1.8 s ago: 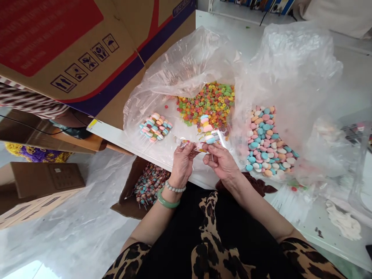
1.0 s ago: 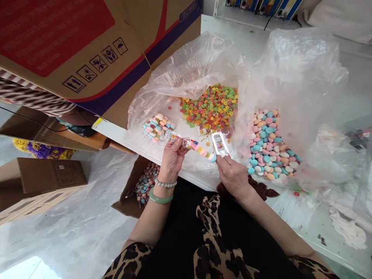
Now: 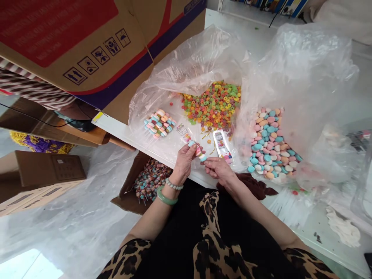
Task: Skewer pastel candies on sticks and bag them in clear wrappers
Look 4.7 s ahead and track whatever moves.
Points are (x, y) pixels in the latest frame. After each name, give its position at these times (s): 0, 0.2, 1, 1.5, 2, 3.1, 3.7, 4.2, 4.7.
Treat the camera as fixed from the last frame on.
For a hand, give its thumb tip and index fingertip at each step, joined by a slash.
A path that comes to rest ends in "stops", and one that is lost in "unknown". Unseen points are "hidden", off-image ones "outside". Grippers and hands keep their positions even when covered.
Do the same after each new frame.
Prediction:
pastel candy skewer with blue ends: (197, 151) (197, 151) (196, 153) (196, 148) (197, 146) (195, 146) (192, 144) (190, 139) (196, 139)
clear printed candy wrapper: (187, 136) (188, 134) (186, 137) (189, 137) (189, 135) (188, 139) (188, 140) (189, 138) (195, 137)
left hand: (198, 144)/(198, 146) (196, 142)/(199, 145) (192, 141)/(192, 138) (198, 144)/(197, 143) (194, 139)/(195, 138) (190, 137)/(195, 141) (189, 138)/(196, 142) (197, 143)/(199, 145) (198, 148)/(198, 148)
right hand: (203, 162)/(202, 165) (202, 159)/(204, 167) (202, 161)/(201, 164) (202, 157)/(202, 162) (202, 156)/(205, 164) (202, 155)/(203, 159) (205, 155)/(204, 160) (202, 150)/(198, 152) (203, 151)/(203, 153)

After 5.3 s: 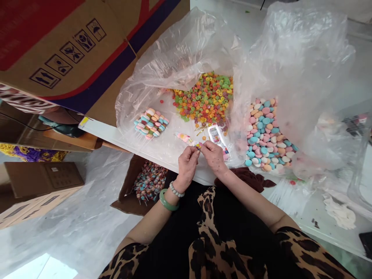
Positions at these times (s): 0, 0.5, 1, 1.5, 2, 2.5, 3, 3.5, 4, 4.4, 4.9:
pastel candy skewer with blue ends: (189, 141) (183, 136) (179, 139) (187, 138) (180, 140) (183, 139) (181, 135) (182, 134) (194, 135) (187, 134) (196, 136)
clear printed candy wrapper: (188, 140) (183, 135) (177, 137) (186, 136) (179, 138) (182, 137) (182, 133) (182, 132) (194, 133) (188, 132) (196, 134)
gold twist tie: hidden hidden hidden hidden hidden hidden hidden (202, 133) (192, 148) (187, 146) (185, 145)
left hand: (200, 150)/(198, 154) (198, 144)/(194, 150) (192, 144)/(192, 148) (197, 146)/(204, 146) (190, 142)/(195, 144) (195, 151)/(195, 155) (181, 148)/(182, 155) (183, 143)/(182, 149) (193, 146)/(192, 151) (187, 144)/(187, 150) (191, 148)/(188, 154)
right hand: (201, 146)/(203, 153) (200, 151)/(198, 156) (198, 156)/(196, 161) (192, 152)/(198, 156) (193, 155)/(190, 153) (195, 150)/(197, 154) (203, 130)/(201, 133) (205, 137)/(202, 140) (197, 148)/(195, 153) (194, 150)/(188, 149) (195, 151)/(184, 148)

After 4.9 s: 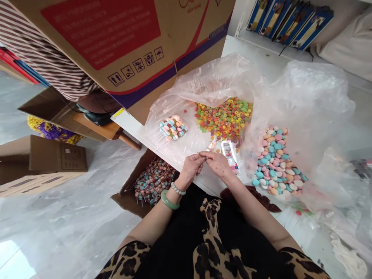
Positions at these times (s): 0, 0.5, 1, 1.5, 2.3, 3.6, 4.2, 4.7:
pastel candy skewer with blue ends: (212, 146) (214, 144) (212, 201) (219, 167) hidden hidden hidden hidden
clear printed candy wrapper: (212, 145) (216, 143) (212, 201) (220, 167) hidden hidden hidden hidden
pastel candy skewer with peach tip: (178, 134) (178, 134) (178, 134) (178, 134) (178, 134) (178, 134) (178, 134) (185, 131)
clear printed candy wrapper: hidden hidden hidden hidden (229, 150) (192, 155) (160, 138) (182, 154)
left hand: (206, 156)/(202, 162) (207, 152)/(202, 161) (206, 186)/(198, 184) (195, 155)/(203, 158) (152, 191)/(155, 181) (197, 153)/(196, 154) (158, 139)/(157, 143) (184, 153)/(184, 156)
right hand: (207, 159)/(198, 155) (205, 157)/(208, 157) (207, 186)/(208, 190) (204, 159)/(205, 166) (221, 160)/(219, 157) (198, 156)/(202, 162) (174, 143)/(176, 145) (180, 143)/(182, 146)

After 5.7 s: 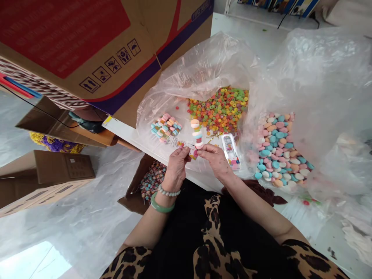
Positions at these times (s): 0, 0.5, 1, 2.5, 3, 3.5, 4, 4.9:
pastel candy skewer with peach tip: (196, 134) (196, 133) (195, 133) (196, 155) stops
clear printed candy wrapper: (185, 148) (191, 149) (190, 149) (183, 138) (183, 138) (180, 140) (172, 143) (183, 138)
left hand: (191, 147)/(189, 150) (198, 149)/(196, 151) (192, 143)/(193, 149) (191, 148)/(193, 146) (193, 148)/(195, 149) (184, 143)/(184, 142) (175, 143)/(178, 144) (195, 147)/(195, 148)
right hand: (198, 152)/(198, 153) (198, 149)/(202, 152) (196, 148)/(198, 152) (203, 169)/(204, 171) (203, 164)/(201, 168) (202, 162)/(204, 166) (205, 161)/(204, 165) (203, 166)/(203, 167)

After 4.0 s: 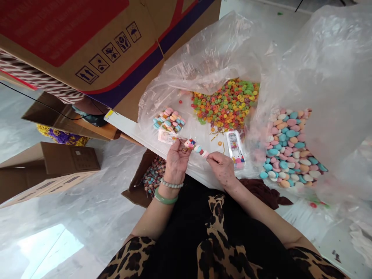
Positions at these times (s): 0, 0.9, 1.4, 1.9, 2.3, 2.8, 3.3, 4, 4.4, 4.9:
pastel candy skewer with peach tip: (196, 148) (199, 150) (199, 148) (196, 150) (195, 152) (198, 150) (197, 151) (197, 150) (199, 152) (205, 157)
clear printed candy wrapper: (174, 139) (186, 134) (185, 139) (182, 135) (181, 132) (181, 134) (182, 138) (186, 139) stops
left hand: (178, 139)/(181, 141) (199, 144)/(199, 145) (195, 142)/(197, 145) (185, 134)/(189, 135) (181, 131)/(186, 133) (186, 134)/(193, 134) (186, 136)/(193, 138) (186, 135)/(191, 137) (191, 138)/(190, 138) (194, 140)/(193, 147)
right hand: (209, 158)/(207, 163) (206, 164)/(207, 165) (212, 157)/(209, 161) (206, 161)/(206, 164) (205, 166)/(205, 166) (207, 161)/(211, 163) (206, 161)/(206, 165) (205, 158)/(206, 162) (203, 160)/(204, 153) (206, 154)/(206, 157)

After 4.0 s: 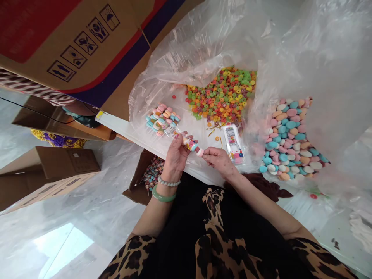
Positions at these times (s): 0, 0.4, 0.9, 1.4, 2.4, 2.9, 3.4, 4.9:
pastel candy skewer with peach tip: (194, 147) (196, 149) (202, 155) (201, 150) (200, 148) (202, 148) (204, 148) (195, 145)
clear printed candy wrapper: (181, 136) (183, 141) (182, 139) (185, 140) (179, 140) (184, 139) (188, 139) (184, 135)
left hand: (180, 133)/(186, 135) (186, 135)/(185, 136) (189, 138)/(188, 145) (195, 141)/(193, 144) (190, 142)/(195, 142) (194, 142)/(198, 144) (203, 146)/(205, 149) (194, 138)/(200, 142)
right hand: (202, 156)/(203, 160) (200, 157)/(201, 150) (202, 151)/(203, 154) (202, 154)/(207, 153) (205, 151)/(203, 149) (205, 152)/(203, 152) (205, 147)/(210, 151) (205, 154)/(206, 157)

